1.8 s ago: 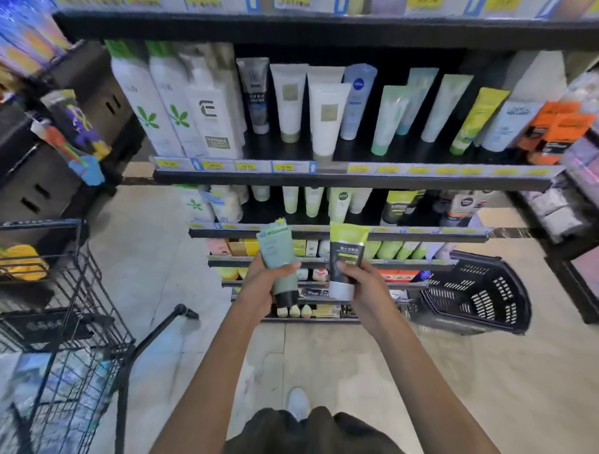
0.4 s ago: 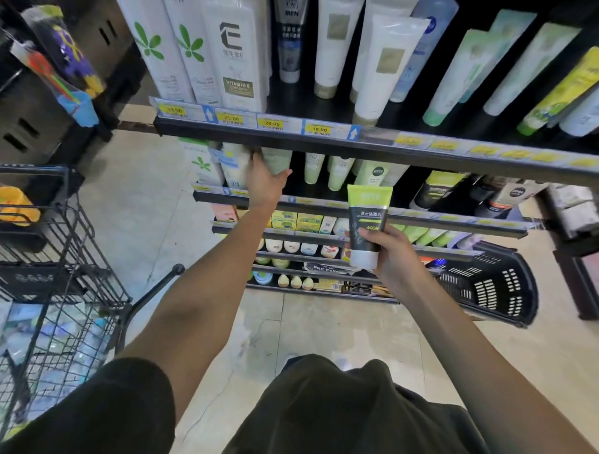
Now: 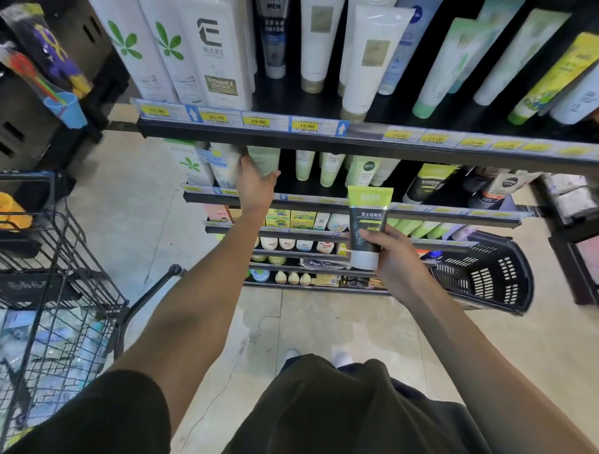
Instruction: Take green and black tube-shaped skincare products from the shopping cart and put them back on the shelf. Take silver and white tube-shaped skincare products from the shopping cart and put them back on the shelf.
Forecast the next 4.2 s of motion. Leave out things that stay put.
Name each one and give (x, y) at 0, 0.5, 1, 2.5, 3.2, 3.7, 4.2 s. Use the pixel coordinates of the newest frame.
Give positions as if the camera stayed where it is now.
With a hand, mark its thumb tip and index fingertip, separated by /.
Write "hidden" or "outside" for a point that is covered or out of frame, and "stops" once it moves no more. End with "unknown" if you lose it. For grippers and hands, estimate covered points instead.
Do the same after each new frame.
black and lime green tube: (368, 225) (396, 241) (489, 239) (468, 186) (481, 189) hidden hidden
left hand: (279, 172)/(256, 160) (279, 183)/(256, 168) (346, 216)/(333, 205) (393, 213)/(389, 206) (386, 240)/(375, 217) (178, 383)/(145, 378) outside
right hand: (360, 235)/(355, 227) (380, 250)/(380, 237) (449, 247)/(456, 236) (442, 194)/(464, 187) (416, 258)/(416, 242) (254, 359)/(243, 337) outside

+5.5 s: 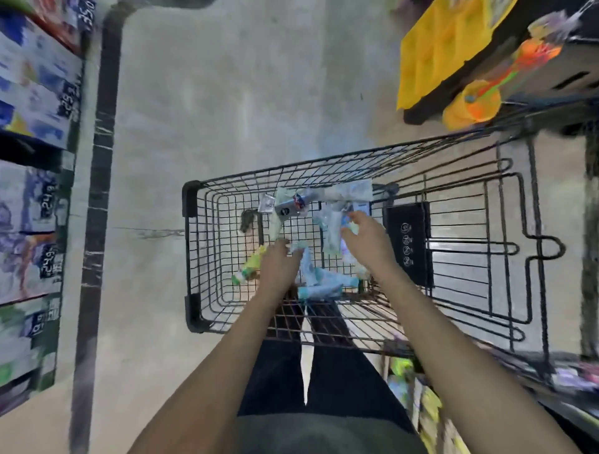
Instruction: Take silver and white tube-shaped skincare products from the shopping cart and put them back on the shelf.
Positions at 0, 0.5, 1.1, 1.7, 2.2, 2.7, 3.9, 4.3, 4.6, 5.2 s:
silver Nivea Men tube: (294, 203) (294, 203) (296, 202) (300, 217) (320, 221) (376, 310) outside outside outside outside
white tube: (348, 192) (349, 192) (350, 192) (350, 219) (383, 230) (451, 393) outside outside outside outside
left hand: (303, 247)/(288, 243) (301, 197)/(304, 209) (299, 193)/(300, 202) (312, 217)/(297, 212) (344, 233)/(325, 219) (376, 367)/(385, 315) outside outside outside outside
right hand: (343, 228)/(348, 219) (336, 192)/(342, 198) (332, 185)/(341, 188) (342, 218)/(340, 217) (379, 242)/(377, 221) (434, 419)/(449, 382) outside outside outside outside

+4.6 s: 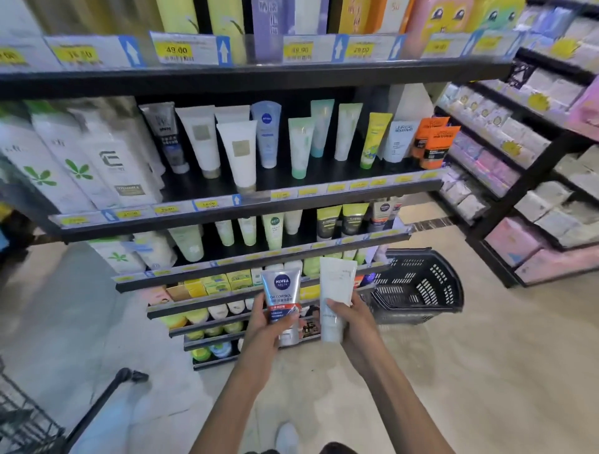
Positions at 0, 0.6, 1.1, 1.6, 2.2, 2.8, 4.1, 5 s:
silver Nivea Men tube: (284, 302) (286, 284) (264, 294) (260, 294) (261, 299) (274, 284) (408, 263) (410, 216)
white tube: (335, 297) (314, 244) (302, 226) stops
left hand: (301, 320)/(287, 294) (300, 299)/(281, 279) (282, 304)/(257, 289) (280, 303)/(252, 289) (275, 310)/(253, 292) (289, 299)/(271, 279) (426, 276)/(391, 258) (418, 228)/(403, 220)
right hand: (325, 305)/(326, 291) (305, 252)/(311, 239) (292, 227)/(304, 217) (290, 234)/(299, 220) (292, 239)/(299, 224) (311, 239)/(315, 225) (426, 231)/(421, 218) (407, 234)/(407, 227)

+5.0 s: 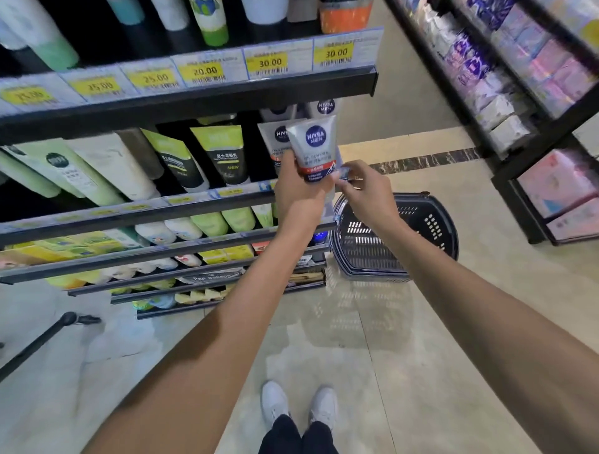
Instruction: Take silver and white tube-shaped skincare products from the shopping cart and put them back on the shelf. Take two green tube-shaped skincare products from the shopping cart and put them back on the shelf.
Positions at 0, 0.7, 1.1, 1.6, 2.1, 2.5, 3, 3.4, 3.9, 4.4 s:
silver Nivea Men tube: (315, 150) (338, 125) (333, 137) (333, 137) (333, 137) (333, 137) hidden hidden hidden hidden
left hand: (339, 173)/(312, 158) (350, 144)/(320, 131) (344, 154)/(316, 146) (339, 166)/(318, 155) (220, 272)/(203, 253) outside outside outside outside outside
right hand: (336, 181)/(342, 169) (340, 194)/(343, 173) (341, 195)/(343, 173) (336, 195)/(345, 170) (284, 244)/(286, 209) outside outside outside outside outside

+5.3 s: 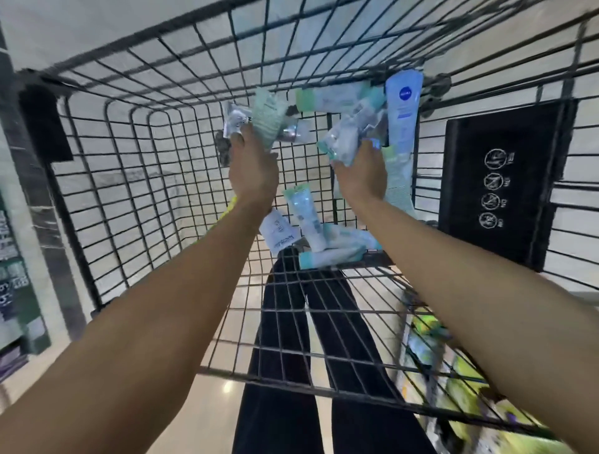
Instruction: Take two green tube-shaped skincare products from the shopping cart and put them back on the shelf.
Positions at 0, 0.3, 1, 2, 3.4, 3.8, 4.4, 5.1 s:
light green tube with dark round logo: (267, 118) (269, 129) (273, 217) hidden outside outside outside outside
pale tube with light green top: (345, 148) (347, 152) (550, 324) hidden outside outside outside outside
left hand: (271, 157)/(248, 131) (271, 164)/(259, 143) (274, 337)/(277, 207) unknown
right hand: (334, 162)/(355, 152) (338, 166)/(349, 162) (525, 321)/(569, 197) unknown

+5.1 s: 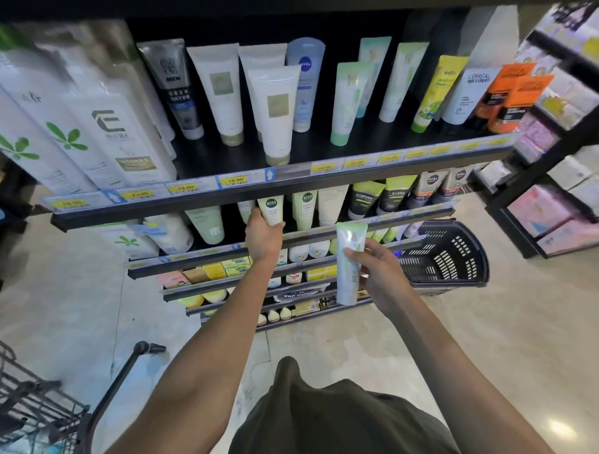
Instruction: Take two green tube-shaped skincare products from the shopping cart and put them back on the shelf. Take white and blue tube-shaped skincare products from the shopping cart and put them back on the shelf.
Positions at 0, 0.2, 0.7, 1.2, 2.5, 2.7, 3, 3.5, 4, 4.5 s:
pale tube with light green top: (349, 262) (350, 262) (361, 253) (425, 190) (423, 105) (423, 102) (418, 96) (420, 95) (420, 95) hidden
left hand: (283, 223)/(269, 219) (284, 224)/(271, 219) (280, 231)/(265, 220) (341, 181)/(327, 173) (357, 165)/(340, 165) (357, 165)/(341, 164) (359, 165)/(343, 165) (361, 165)/(344, 166) (336, 224)/(313, 207) outside
right hand: (345, 251)/(344, 243) (345, 251)/(344, 243) (357, 243)/(353, 233) (417, 175)/(415, 161) (408, 115)/(427, 102) (407, 115)/(426, 100) (403, 107)/(418, 101) (409, 116)/(420, 116) (380, 216)/(376, 197) (234, 422)/(217, 403)

